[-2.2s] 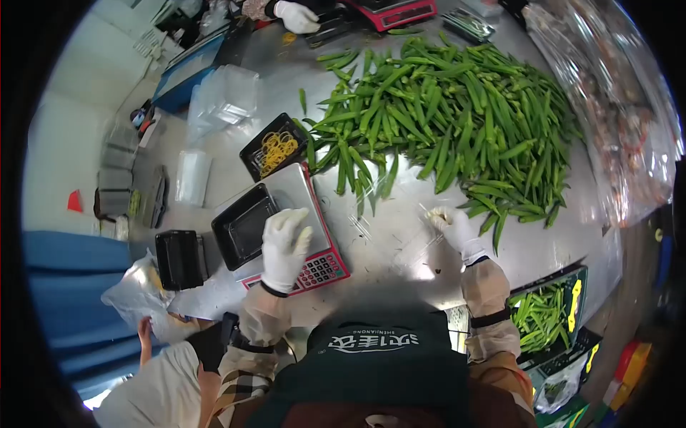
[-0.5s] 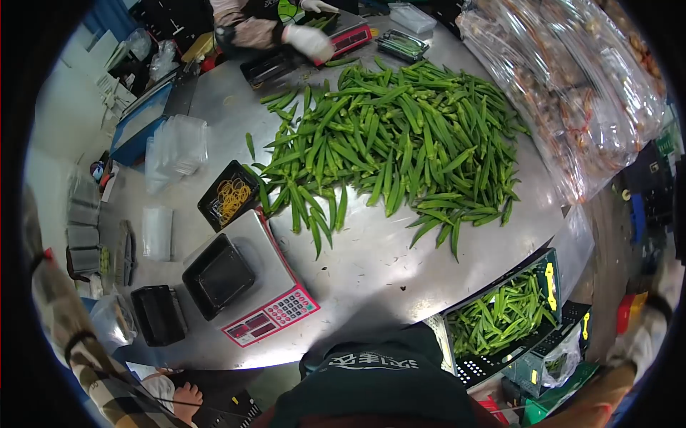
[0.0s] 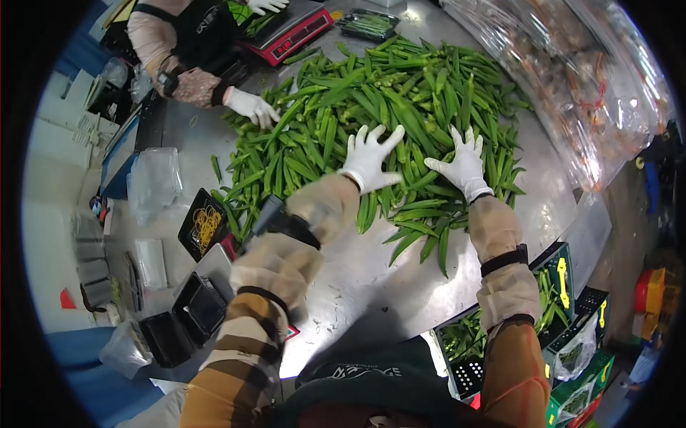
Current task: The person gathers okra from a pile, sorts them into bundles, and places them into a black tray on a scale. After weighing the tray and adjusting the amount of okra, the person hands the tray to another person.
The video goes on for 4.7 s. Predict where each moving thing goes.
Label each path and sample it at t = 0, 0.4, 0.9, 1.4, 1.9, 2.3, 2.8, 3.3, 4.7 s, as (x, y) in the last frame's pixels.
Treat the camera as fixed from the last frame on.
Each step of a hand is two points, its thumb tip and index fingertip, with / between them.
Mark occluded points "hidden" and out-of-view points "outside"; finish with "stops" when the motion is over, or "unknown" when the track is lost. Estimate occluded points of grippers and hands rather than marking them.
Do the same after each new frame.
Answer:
pile of okra: (386, 123) (377, 145) (377, 115) (366, 121) (370, 134) stops
okra pod: hidden hidden hidden hidden (425, 236) (424, 277) (368, 207) hidden hidden
left hand: (396, 175)/(399, 131) (347, 253)/(358, 222) (361, 189)/(376, 158) (356, 249)/(367, 213) (349, 310)/(345, 290) (314, 318)/(309, 306) (314, 326)/(308, 316) (332, 305)/(316, 293) (406, 305)/(410, 290)
right hand: (429, 163)/(451, 126) (395, 269)/(382, 234) (424, 170)/(421, 156) (411, 218)/(398, 191) (422, 256)/(443, 226) (445, 281)/(427, 257) (368, 222)/(375, 203) (481, 286)/(484, 276) (533, 244)/(530, 224)

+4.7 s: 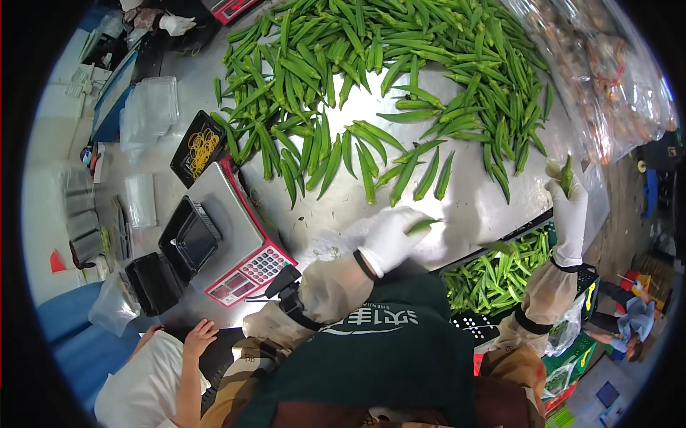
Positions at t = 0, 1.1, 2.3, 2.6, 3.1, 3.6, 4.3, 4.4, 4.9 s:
bunch of okra: (420, 226) (389, 210) (346, 162) (319, 146) (285, 155) (315, 160) (199, 223) (182, 237) (190, 245)
bunch of okra: (564, 175) (451, 162) (401, 159) (353, 163) (423, 89) (352, 138) hidden hidden hidden
left hand: (423, 231)/(427, 215) (372, 213)/(376, 203) (336, 173)/(326, 160) (329, 163)/(311, 149) (274, 149)/(285, 125) (257, 143)/(308, 126) (164, 260)/(171, 231) (156, 273)/(161, 244) (150, 334)/(147, 324)
right hand: (553, 183)/(550, 163) (444, 171)/(452, 158) (402, 177)/(408, 158) (364, 169)/(370, 158) (425, 107)/(435, 90) (347, 143)/(342, 125) (163, 249)/(156, 217) (149, 272)/(139, 241) (211, 192)/(211, 183)

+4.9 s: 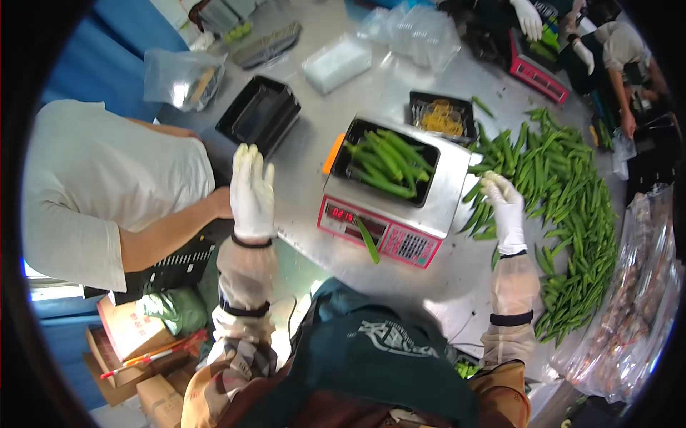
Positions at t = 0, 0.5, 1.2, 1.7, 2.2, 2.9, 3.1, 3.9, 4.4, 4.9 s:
black plastic tray: (386, 162) (386, 162) (386, 162) (386, 162) (393, 161) (275, 108) (219, 89) (211, 104) hidden hidden
black plastic tray: hidden hidden hidden hidden hidden hidden hidden hidden (228, 88) (373, 148)
bunch of okra: (388, 162) (388, 162) (388, 162) (388, 162) (376, 166) (272, 110) (219, 88) (211, 102) hidden hidden
left hand: (246, 158)/(247, 145) (340, 268)/(328, 263) (274, 173)/(273, 165) (259, 122)/(277, 116) (361, 166)/(344, 131) (232, 132)/(230, 117) (200, 120)/(192, 114) (228, 104)/(231, 96) (234, 104)/(231, 102) (397, 194)/(414, 175)
right hand: (490, 184)/(485, 175) (386, 271)/(388, 261) (415, 180)/(413, 159) (442, 185)/(456, 163) (377, 185)/(381, 142) (441, 194)/(455, 173) (438, 198)/(451, 177) (437, 197)/(446, 179) (460, 280)/(472, 269) (546, 326)/(556, 329)

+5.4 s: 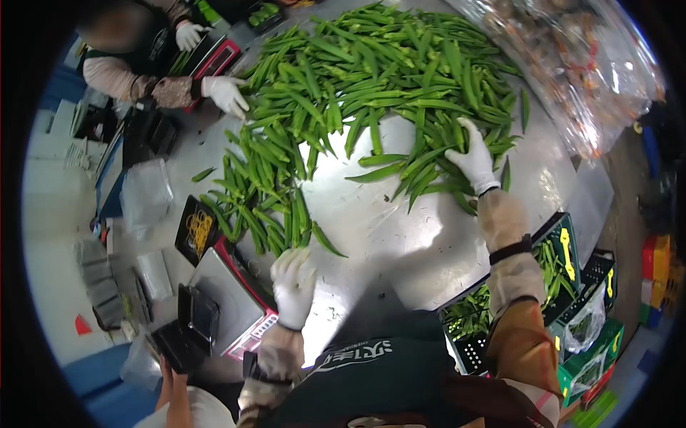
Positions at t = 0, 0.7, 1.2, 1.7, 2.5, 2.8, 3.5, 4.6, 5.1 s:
black tray of rubber bands: (197, 230) (197, 230) (183, 238) (178, 244) stops
pile of okra: (381, 91) (334, 96) (356, 92) stops
bunch of okra: hidden hidden hidden hidden hidden (300, 273) (275, 287) (313, 252) (352, 232)
bunch of okra: hidden hidden hidden hidden hidden hidden (401, 261) (394, 220) (442, 185)
left hand: (312, 271)/(306, 252) (265, 243)/(248, 226) (199, 231)/(198, 229) (278, 219)/(268, 194) (331, 277)/(326, 266) (302, 286)/(297, 276) (295, 296)/(290, 287) (326, 264)/(317, 246) (332, 236)/(336, 226)
right hand: (450, 152)/(462, 121) (384, 221)/(375, 199) (380, 220)/(374, 197) (362, 237)/(349, 219) (376, 231)/(372, 222) (491, 265)/(492, 252) (408, 266)/(405, 256) (400, 232)/(405, 210) (440, 199)/(446, 185)

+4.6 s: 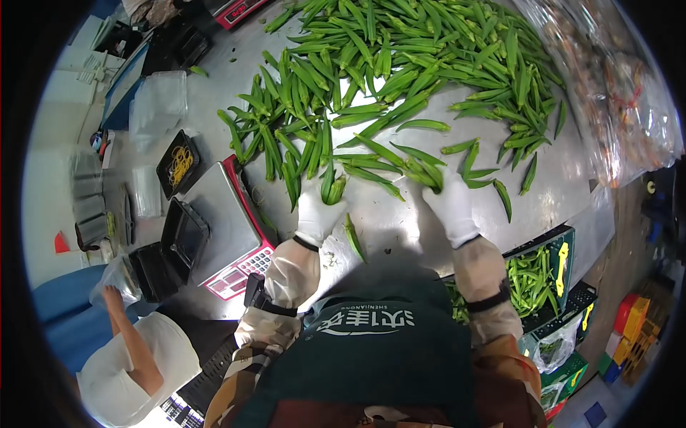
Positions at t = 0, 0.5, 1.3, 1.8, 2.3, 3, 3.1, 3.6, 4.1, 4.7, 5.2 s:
bunch of okra: (332, 186) (375, 178) (373, 170) (333, 214) (144, 256) (201, 228) stops
bunch of okra: (424, 174) (477, 155) (398, 163) hidden hidden hidden hidden hidden hidden hidden hidden
left hand: (344, 201)/(338, 181) (354, 176)/(361, 166) (391, 184)/(383, 164) (316, 220)/(333, 193) (146, 269)/(141, 228) (147, 292)/(138, 283) (147, 297)/(144, 289) (181, 249)/(165, 237) (250, 189)/(247, 172) (317, 166)/(313, 150) (262, 158)/(309, 142)
right hand: (428, 188)/(437, 168) (472, 168)/(480, 157) (383, 185)/(390, 151) (335, 263)/(328, 201) (357, 258)/(354, 225) (293, 139)/(286, 127) (292, 140)/(282, 122) (353, 140)/(348, 132) (341, 150)/(344, 134) (376, 118)/(371, 108) (343, 129)/(335, 122)

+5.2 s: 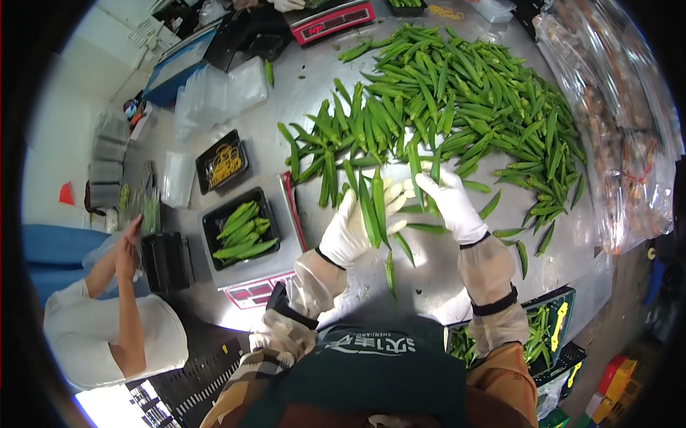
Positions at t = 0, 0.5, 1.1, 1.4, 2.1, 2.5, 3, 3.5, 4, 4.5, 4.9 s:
small bunch of okra: (371, 205) (341, 244) (229, 220) hidden hidden hidden hidden hidden hidden hidden hidden
okra pod: hidden hidden hidden hidden hidden hidden hidden hidden (232, 228) (530, 315) hidden
left hand: (349, 187)/(390, 183) (341, 240)/(362, 224) (236, 234)/(220, 207) (192, 234)/(181, 212) (184, 266)/(181, 254) (187, 224)/(185, 215) (195, 226)/(190, 218) (210, 245)/(208, 238) (229, 261)/(222, 254) (227, 240)/(223, 229) (225, 253)/(218, 241)
right hand: (420, 179)/(412, 171) (379, 241)/(379, 227) (279, 256)/(281, 228) (367, 238)/(367, 223) (384, 273)/(388, 267) (390, 267)/(389, 262) (326, 241)/(326, 232) (297, 260)/(291, 251) (251, 221)/(243, 212) (522, 340)/(539, 332) (385, 226)/(391, 214)

